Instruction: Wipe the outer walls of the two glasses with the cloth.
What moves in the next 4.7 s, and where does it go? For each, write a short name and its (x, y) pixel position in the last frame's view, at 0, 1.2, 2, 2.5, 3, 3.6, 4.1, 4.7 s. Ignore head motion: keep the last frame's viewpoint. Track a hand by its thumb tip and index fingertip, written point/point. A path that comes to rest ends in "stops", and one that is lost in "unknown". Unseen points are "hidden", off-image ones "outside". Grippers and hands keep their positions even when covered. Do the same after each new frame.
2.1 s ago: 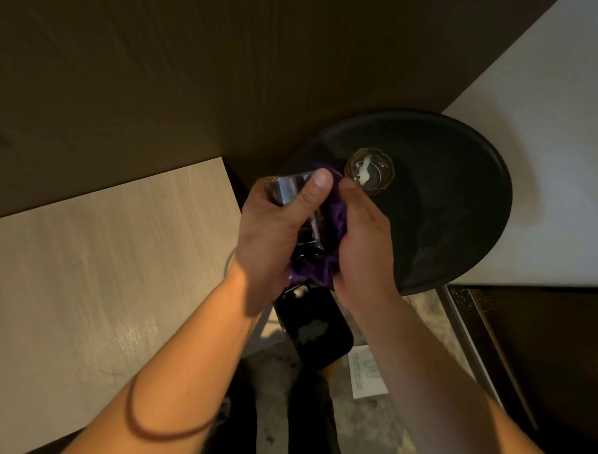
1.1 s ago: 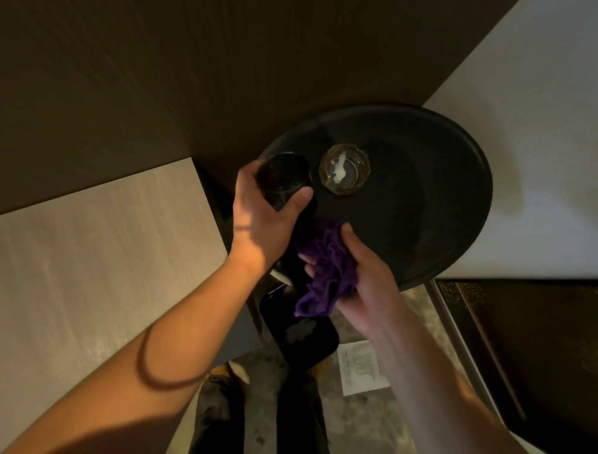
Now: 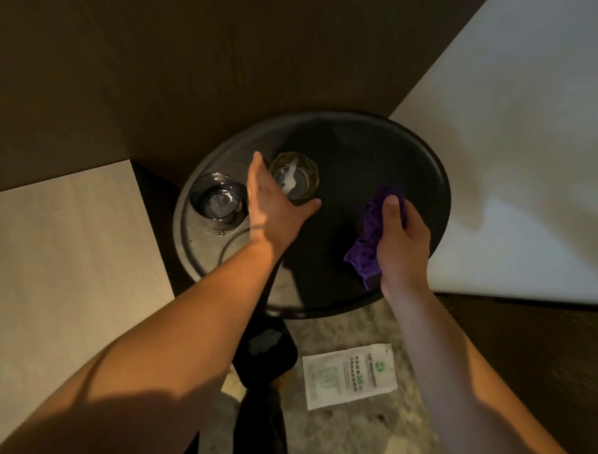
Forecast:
amber faceted glass: (293, 176) (255, 243) (129, 295) (113, 293) (104, 284) (144, 294) (149, 284) (126, 285)
purple cloth: (370, 239) (278, 260) (134, 314) (123, 315) (103, 319) (100, 349) (156, 366) (152, 391)
left hand: (319, 200)/(254, 156) (242, 209)/(272, 214) (113, 235)/(165, 252) (70, 224)/(166, 244) (42, 221)/(153, 225) (104, 235)/(180, 231) (132, 283)/(162, 234) (121, 282)/(146, 211)
right hand: (392, 197)/(376, 195) (277, 261)/(266, 227) (88, 336)/(127, 294) (62, 322)/(117, 307) (54, 296)/(99, 294) (87, 295)/(114, 304) (161, 259)/(130, 273) (156, 257)/(130, 281)

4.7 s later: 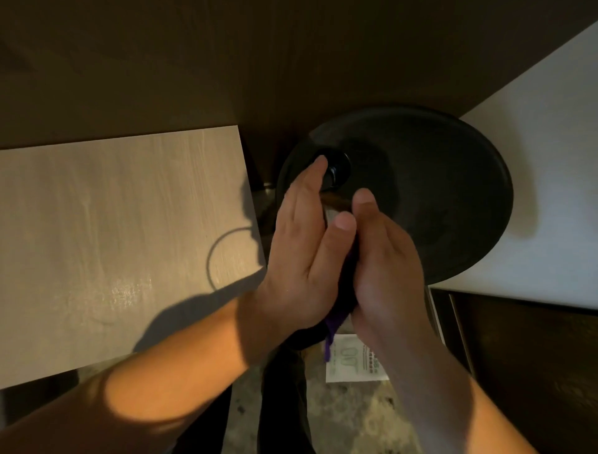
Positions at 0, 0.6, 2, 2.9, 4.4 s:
amber faceted glass: (334, 215) (349, 224) (395, 229) (393, 235) (381, 215)
purple cloth: (344, 295) (358, 288) (378, 284) (440, 235) (436, 218)
left hand: (350, 209)/(343, 164) (371, 221)/(356, 184) (395, 197)/(401, 213) (388, 203)/(410, 216) (342, 201)/(290, 163)
right hand: (362, 197)/(324, 215) (373, 198)/(339, 215) (415, 222)/(387, 241) (485, 194)/(453, 200) (363, 236)/(398, 196)

